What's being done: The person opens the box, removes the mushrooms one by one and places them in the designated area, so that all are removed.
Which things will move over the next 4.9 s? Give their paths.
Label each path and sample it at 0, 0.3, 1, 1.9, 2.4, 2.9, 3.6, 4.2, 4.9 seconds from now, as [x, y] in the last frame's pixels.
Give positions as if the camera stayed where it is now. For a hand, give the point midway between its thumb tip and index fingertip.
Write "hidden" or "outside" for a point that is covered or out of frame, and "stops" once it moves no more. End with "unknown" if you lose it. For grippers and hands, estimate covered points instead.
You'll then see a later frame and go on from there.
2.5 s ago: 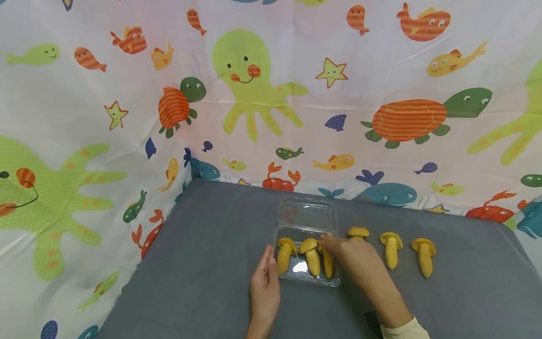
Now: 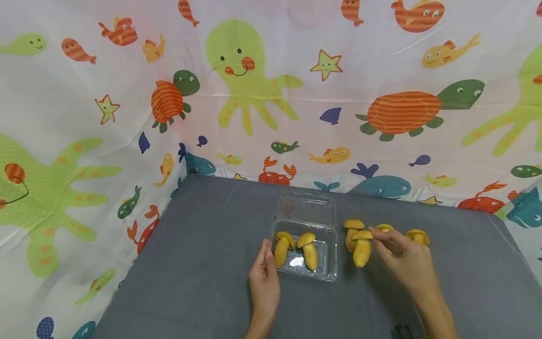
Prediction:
yellow mushroom: [362, 248] [362, 253] [356, 268] [360, 271] stops
right hand: [373, 238] [372, 243] [363, 254] [366, 254] [368, 252] [344, 238] [311, 241] stops

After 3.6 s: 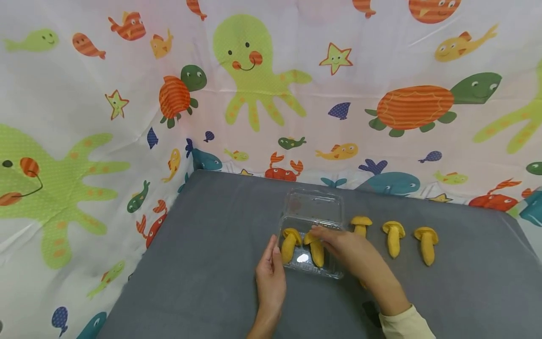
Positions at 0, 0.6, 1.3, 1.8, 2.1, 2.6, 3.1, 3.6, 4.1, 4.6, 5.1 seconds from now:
yellow mushroom: [316, 248] [317, 248] [318, 245] [318, 242] [341, 234] [380, 243] [397, 265] [395, 270] [395, 273] [398, 276] [401, 276]
right hand: [318, 238] [318, 236] [318, 234] [320, 230] [344, 222] [386, 230] [401, 249] [401, 255] [399, 259] [403, 263] [402, 251]

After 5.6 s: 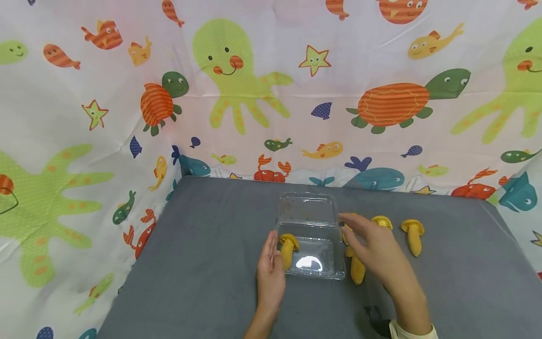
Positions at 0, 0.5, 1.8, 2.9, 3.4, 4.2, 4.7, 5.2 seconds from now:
yellow mushroom: [288, 250] [288, 250] [289, 249] [299, 244] [322, 236] [379, 237] [417, 252] [427, 267]
right hand: [341, 222] [312, 230] [295, 240] [303, 229] [326, 221] [384, 224] [423, 237] [430, 249]

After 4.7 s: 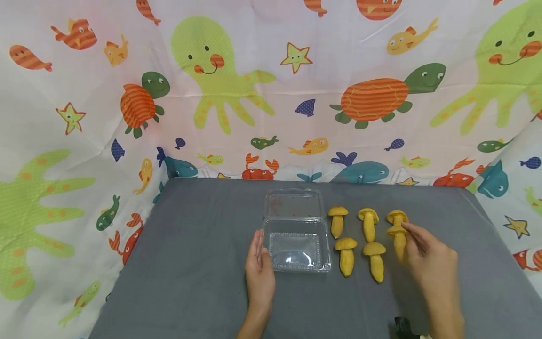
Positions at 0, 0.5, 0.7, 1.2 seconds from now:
yellow mushroom: [399, 243] [408, 256] [405, 258] [401, 260]
right hand: [406, 228] [414, 239] [410, 242] [406, 246]

